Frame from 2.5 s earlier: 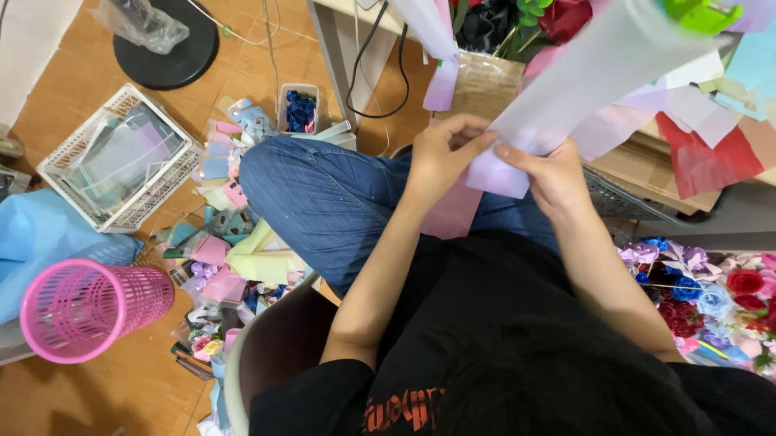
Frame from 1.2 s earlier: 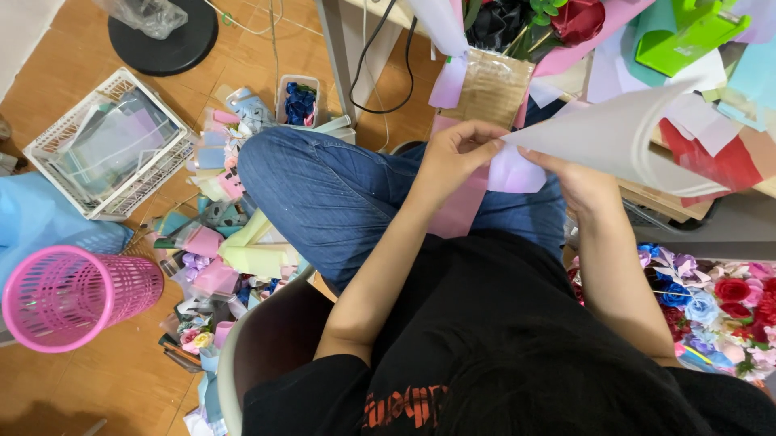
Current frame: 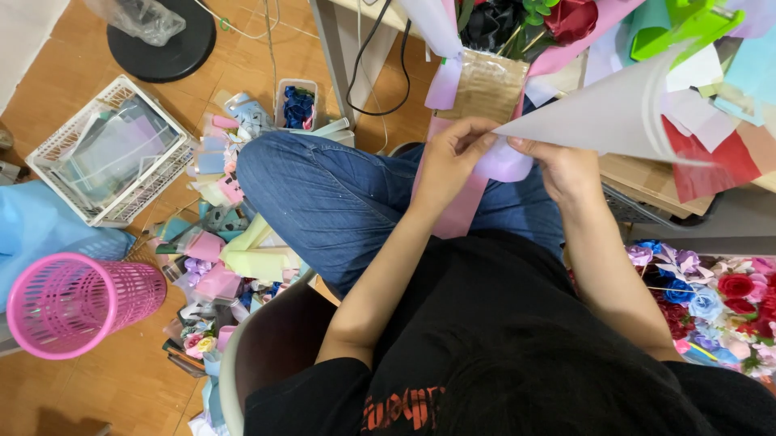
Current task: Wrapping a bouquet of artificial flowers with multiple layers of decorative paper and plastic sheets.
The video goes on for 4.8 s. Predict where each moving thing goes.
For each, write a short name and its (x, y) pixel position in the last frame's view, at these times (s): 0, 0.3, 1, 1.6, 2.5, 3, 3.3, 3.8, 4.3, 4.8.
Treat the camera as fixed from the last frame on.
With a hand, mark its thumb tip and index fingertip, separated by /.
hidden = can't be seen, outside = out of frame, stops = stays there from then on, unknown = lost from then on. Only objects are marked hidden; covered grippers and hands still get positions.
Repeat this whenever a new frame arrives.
folded translucent white wrapping sheet: (600, 117) (583, 169) (624, 111) (593, 74) (605, 120) (612, 124) (596, 106) (623, 47) (610, 40) (615, 52)
artificial flower bouquet in pink wrapping: (519, 19) (519, 19) (519, 19) (519, 19) (519, 19) (519, 19) (519, 19) (519, 19) (514, 8) (503, 29)
left hand: (498, 134)/(501, 124) (503, 137)/(508, 124) (512, 133)/(509, 125) (496, 133)/(480, 116) (485, 129)/(497, 113) (489, 133)/(506, 118) (480, 125)/(492, 103) (514, 96)/(509, 80) (515, 63)/(519, 56) (510, 52)/(518, 45)
right hand: (510, 139)/(529, 112) (517, 139)/(534, 117) (518, 129)/(532, 107) (532, 124)/(584, 93) (511, 136)/(527, 98) (511, 138)/(519, 104) (514, 136)/(537, 106) (539, 117)/(559, 94) (521, 101)/(535, 77) (515, 100)/(529, 76)

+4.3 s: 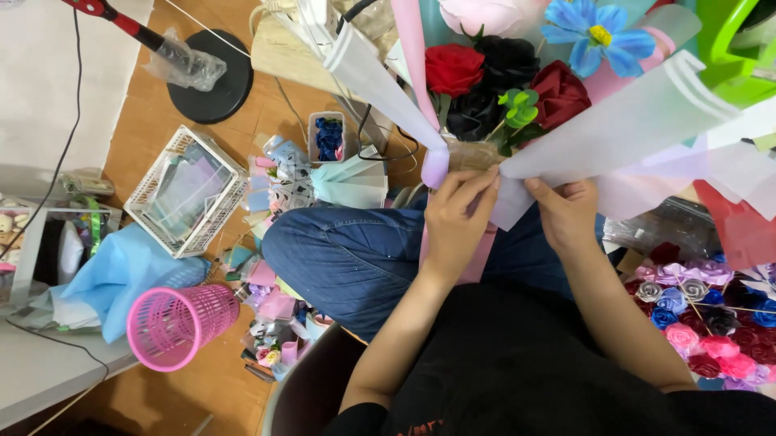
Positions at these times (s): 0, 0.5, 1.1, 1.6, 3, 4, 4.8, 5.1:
folded translucent white wrapping sheet: (612, 131) (621, 141) (627, 151) (605, 162) (550, 152) (548, 149) (544, 137) (538, 132)
artificial flower bouquet in pink wrapping: (503, 97) (502, 100) (501, 103) (492, 103) (457, 98) (454, 97) stops
left hand: (498, 177)/(500, 172) (492, 165)/(498, 161) (500, 162)/(508, 162) (507, 190)/(493, 174) (468, 193)/(469, 182) (467, 192)/(469, 178) (466, 192)/(477, 170) (466, 192)/(476, 171)
right hand: (526, 178)/(540, 151) (520, 174)/(535, 147) (526, 177)/(535, 150) (513, 181)/(520, 164) (494, 176)/(496, 154) (486, 170)/(496, 154) (507, 158)/(498, 143) (522, 163)/(500, 139)

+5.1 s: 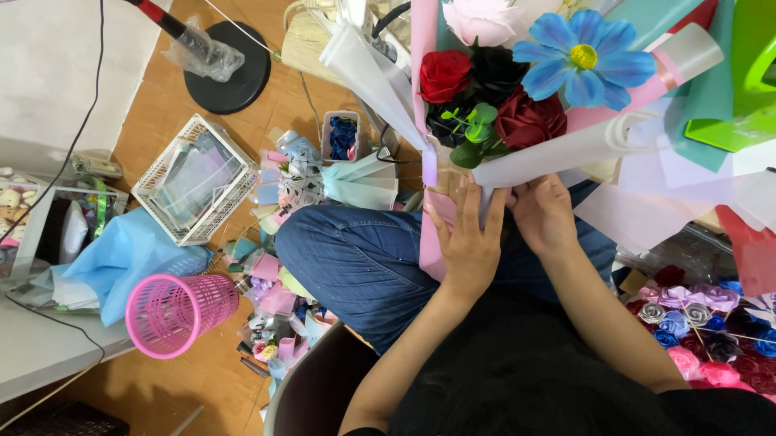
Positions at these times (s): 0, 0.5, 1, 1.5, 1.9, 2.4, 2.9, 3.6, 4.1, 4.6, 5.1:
folded translucent white wrapping sheet: (567, 150) (568, 161) (576, 159) (585, 150) (584, 160) (584, 155) stops
strip of clear tape: hidden hidden hidden hidden hidden hidden outside (740, 138) (725, 198) (764, 133) (745, 134)
right hand: (546, 179)/(524, 154) (513, 208)/(513, 210) (628, 154)/(678, 111) (649, 73)/(658, 96) unknown

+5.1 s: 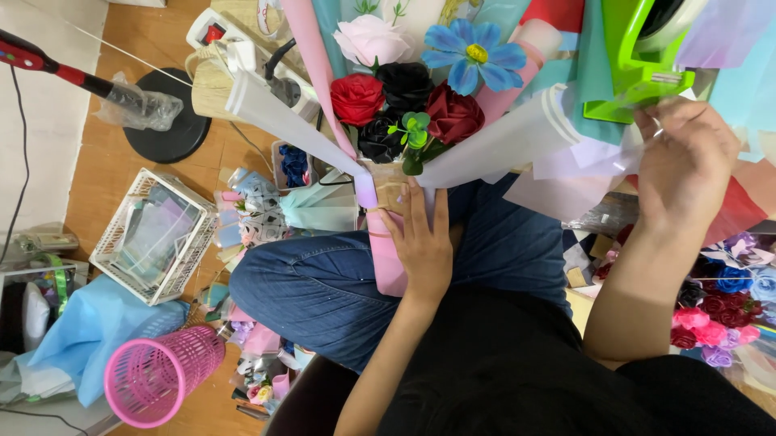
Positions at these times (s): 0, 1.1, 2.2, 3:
strip of clear tape: (639, 102) (653, 142) (456, 234) (410, 221)
right hand: (668, 121)/(669, 124) (662, 164)/(666, 174) (451, 242)/(476, 236) (409, 224)/(406, 222)

